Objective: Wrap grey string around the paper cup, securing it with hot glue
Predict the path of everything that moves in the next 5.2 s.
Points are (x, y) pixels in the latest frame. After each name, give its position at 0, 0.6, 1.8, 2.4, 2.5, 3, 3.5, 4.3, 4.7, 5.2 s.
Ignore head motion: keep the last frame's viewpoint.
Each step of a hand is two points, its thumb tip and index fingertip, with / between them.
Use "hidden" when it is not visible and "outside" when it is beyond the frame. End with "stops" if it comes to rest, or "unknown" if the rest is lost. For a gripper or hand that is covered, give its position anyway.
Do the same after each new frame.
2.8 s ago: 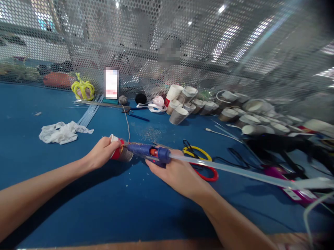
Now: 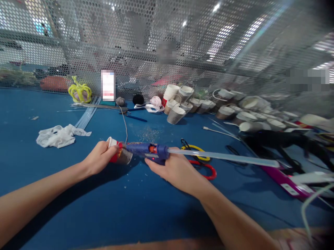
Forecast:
red and white paper cup partly wrapped in string: (120, 153) (120, 153) (120, 153) (119, 149) (119, 148) (119, 148) (120, 150) (128, 165) (124, 163) (124, 164)
blue hot glue gun: (150, 151) (150, 150) (150, 151) (157, 134) (157, 129) (150, 125) (144, 129) (151, 130) stops
grey string: (126, 129) (126, 129) (126, 129) (126, 129) (126, 129) (126, 129) (126, 129) (125, 131) (132, 130) (133, 130)
left hand: (119, 146)/(114, 156) (119, 148)/(115, 159) (118, 148)/(110, 158) (117, 143)/(113, 152) (116, 142)/(113, 150) (116, 141)/(116, 150) (117, 144)/(114, 154) (125, 159)/(115, 170) (122, 149)/(123, 158) (124, 152)/(121, 161)
right hand: (149, 159)/(156, 166) (149, 158)/(159, 170) (150, 160)/(159, 169) (153, 144)/(156, 147) (154, 136)/(155, 140) (149, 128)/(149, 128) (140, 125)/(142, 133) (125, 144)/(124, 147) (135, 132)/(133, 141) (135, 132)/(134, 141)

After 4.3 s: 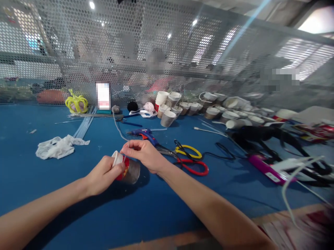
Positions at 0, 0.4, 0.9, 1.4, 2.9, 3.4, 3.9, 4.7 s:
red and white paper cup partly wrapped in string: (127, 169) (123, 167) (124, 168) (126, 170) (126, 171) (126, 171) (126, 171) (125, 159)
grey string: (122, 137) (128, 135) (130, 136) (128, 138) (124, 141) (124, 141) (123, 142) (121, 140)
left hand: (124, 163)/(116, 174) (120, 154)/(122, 163) (122, 156)/(120, 166) (125, 161)/(119, 172) (122, 165)/(115, 178) (122, 165)/(114, 178) (122, 164)/(114, 179) (125, 156)/(122, 167)
right hand: (123, 149)/(122, 152) (131, 137)/(130, 145) (131, 137)/(131, 146) (129, 140)/(130, 148) (123, 150)/(126, 158) (123, 151)/(127, 159) (122, 152)/(127, 160) (129, 156)/(123, 153)

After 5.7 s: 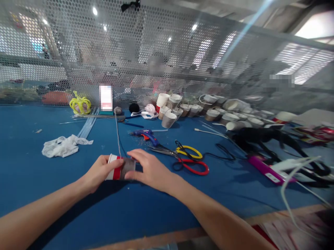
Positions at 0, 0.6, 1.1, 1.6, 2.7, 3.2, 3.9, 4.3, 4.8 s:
red and white paper cup partly wrapped in string: (121, 168) (121, 166) (118, 162) stops
blue hot glue gun: (146, 135) (145, 133) (149, 142) (144, 156) (144, 164) (142, 168) (144, 164) (145, 157) (146, 157)
left hand: (124, 160)/(120, 169) (120, 158)/(120, 168) (116, 155)/(117, 163) (115, 153)/(118, 161) (115, 153)/(118, 161) (115, 153)/(117, 161) (114, 154)/(117, 161) (115, 154)/(113, 164) (115, 155)/(116, 164)
right hand: (128, 172)/(129, 154) (147, 135)/(148, 132) (148, 153)/(146, 153) (144, 163)/(147, 169) (145, 169)/(148, 172) (145, 170)/(148, 174) (146, 169)/(149, 173) (145, 164)/(145, 166) (145, 165)/(149, 170)

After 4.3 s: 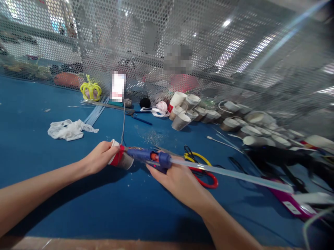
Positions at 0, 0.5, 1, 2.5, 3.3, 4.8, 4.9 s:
blue hot glue gun: (151, 157) (153, 158) (152, 158) (154, 154) (149, 165) (152, 152) (152, 151)
right hand: (151, 165)/(151, 166) (151, 166)/(154, 171) (151, 165)/(153, 171) (152, 163)/(156, 171) (151, 172)/(156, 176) (151, 160)/(154, 166) (151, 160)/(153, 165)

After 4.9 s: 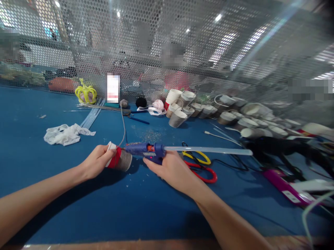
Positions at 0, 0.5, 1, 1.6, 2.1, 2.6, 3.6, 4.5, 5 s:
red and white paper cup partly wrapped in string: (119, 158) (119, 159) (118, 158) (119, 159) (119, 158) (120, 158) (123, 164) (125, 171) (126, 173)
blue hot glue gun: (148, 150) (148, 153) (146, 162) (148, 155) (147, 150) (155, 135) (152, 133) stops
grey string: (124, 131) (124, 131) (124, 131) (124, 131) (124, 131) (124, 131) (124, 131) (132, 135) (134, 137)
left hand: (117, 150)/(116, 161) (118, 151)/(116, 162) (118, 150)/(119, 161) (117, 151)/(118, 160) (118, 149)/(115, 160) (117, 149)/(116, 161) (120, 161)/(115, 174) (124, 159)/(121, 171) (124, 166)/(118, 179)
right hand: (148, 159)/(150, 164) (149, 161)/(154, 168) (149, 170)/(151, 172) (149, 165)/(150, 170) (147, 158)/(152, 165) (152, 143)/(155, 145) (125, 135)/(124, 147) (135, 136)/(134, 144) (133, 138)/(133, 147)

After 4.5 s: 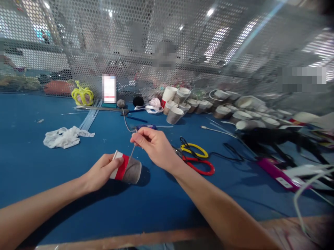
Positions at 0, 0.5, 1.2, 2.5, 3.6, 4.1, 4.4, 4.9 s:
red and white paper cup partly wrapped in string: (126, 169) (128, 171) (128, 173) (127, 175) (125, 165) (124, 167) (123, 165) (122, 162)
blue hot glue gun: (148, 129) (148, 129) (148, 129) (148, 129) (148, 129) (148, 129) (148, 129) (155, 118)
grey string: (131, 133) (133, 135) (133, 136) (134, 139) (128, 133) stops
left hand: (125, 157)/(122, 169) (125, 164)/(119, 177) (122, 168)/(113, 184) (121, 174)/(111, 188) (125, 160)/(125, 169) (126, 156)/(121, 170) (123, 155)/(122, 170) (122, 152)/(121, 167)
right hand: (133, 134)/(134, 143) (132, 136)/(133, 145) (126, 147)/(128, 155) (123, 155)/(131, 162) (125, 171)/(121, 150) (139, 141)/(129, 151) (158, 124)/(158, 129) (158, 130)/(159, 123)

